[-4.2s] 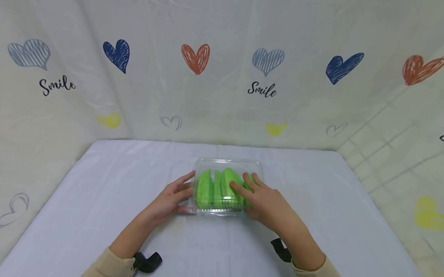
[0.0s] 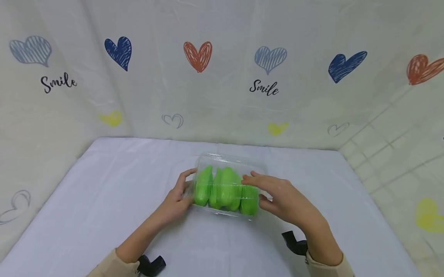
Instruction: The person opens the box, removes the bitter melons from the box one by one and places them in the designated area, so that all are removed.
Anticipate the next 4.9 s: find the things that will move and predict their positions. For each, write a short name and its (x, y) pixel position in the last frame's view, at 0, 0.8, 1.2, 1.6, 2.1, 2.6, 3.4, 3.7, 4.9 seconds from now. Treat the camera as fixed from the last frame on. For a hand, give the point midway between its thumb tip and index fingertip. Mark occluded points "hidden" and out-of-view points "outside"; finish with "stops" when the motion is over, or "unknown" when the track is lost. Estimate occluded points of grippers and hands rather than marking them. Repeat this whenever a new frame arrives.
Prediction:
clear plastic clamshell box: (228, 186) (229, 182) (229, 181) (230, 179) (230, 177) (229, 172) (230, 168) stops
right hand: (257, 191) (263, 172) (275, 164) (279, 161) (280, 158) (280, 149) (277, 152) (275, 154) (269, 161)

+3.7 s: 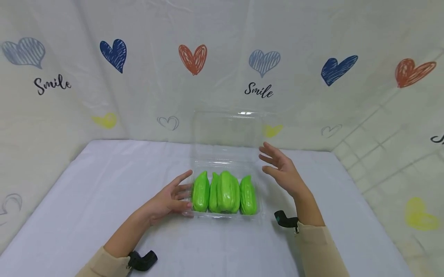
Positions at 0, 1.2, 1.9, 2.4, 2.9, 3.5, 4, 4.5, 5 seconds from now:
green bitter melon: (228, 192) (228, 192) (228, 192) (228, 192) (228, 192) (229, 194) (228, 193) (230, 187) (240, 180)
right hand: (269, 156) (263, 162) (268, 159) (242, 172) (229, 180) (225, 185) (225, 189) (231, 186) (242, 177)

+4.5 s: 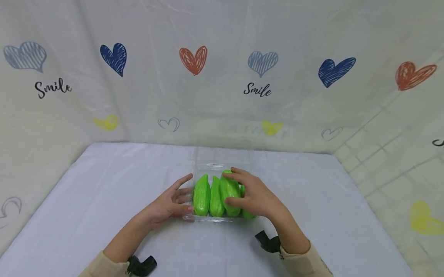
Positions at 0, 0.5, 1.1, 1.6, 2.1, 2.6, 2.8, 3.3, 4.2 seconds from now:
green bitter melon: (230, 190) (240, 182) (255, 174) (262, 172) (267, 171) (270, 173) (270, 175) (269, 178) (269, 179)
right hand: (230, 188) (241, 179) (258, 169) (267, 166) (271, 166) (274, 168) (274, 169) (273, 172) (272, 174)

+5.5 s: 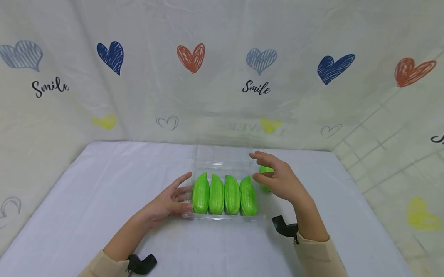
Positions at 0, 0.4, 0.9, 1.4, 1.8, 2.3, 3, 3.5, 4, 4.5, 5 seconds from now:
green bitter melon: (232, 195) (232, 195) (232, 195) (232, 195) (232, 195) (232, 193) (228, 189) (225, 186) (227, 182) (241, 171) (257, 163)
right hand: (258, 165) (240, 175) (230, 183) (227, 195) (226, 200) (225, 194) (223, 190) (222, 191) (225, 188) (240, 176) (257, 166)

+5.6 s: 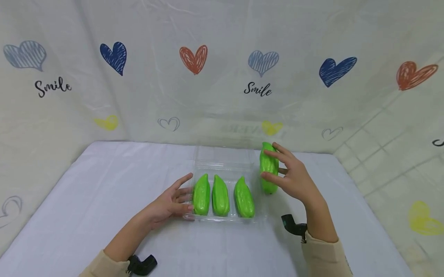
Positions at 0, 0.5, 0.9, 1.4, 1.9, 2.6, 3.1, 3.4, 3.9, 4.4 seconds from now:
green bitter melon: (269, 161) (274, 160) (277, 160) (279, 162) (282, 164) (285, 169) (286, 172) (286, 173) (285, 175) (285, 177)
right hand: (269, 164) (274, 163) (278, 162) (279, 163) (284, 164) (287, 168) (287, 171) (287, 172) unknown

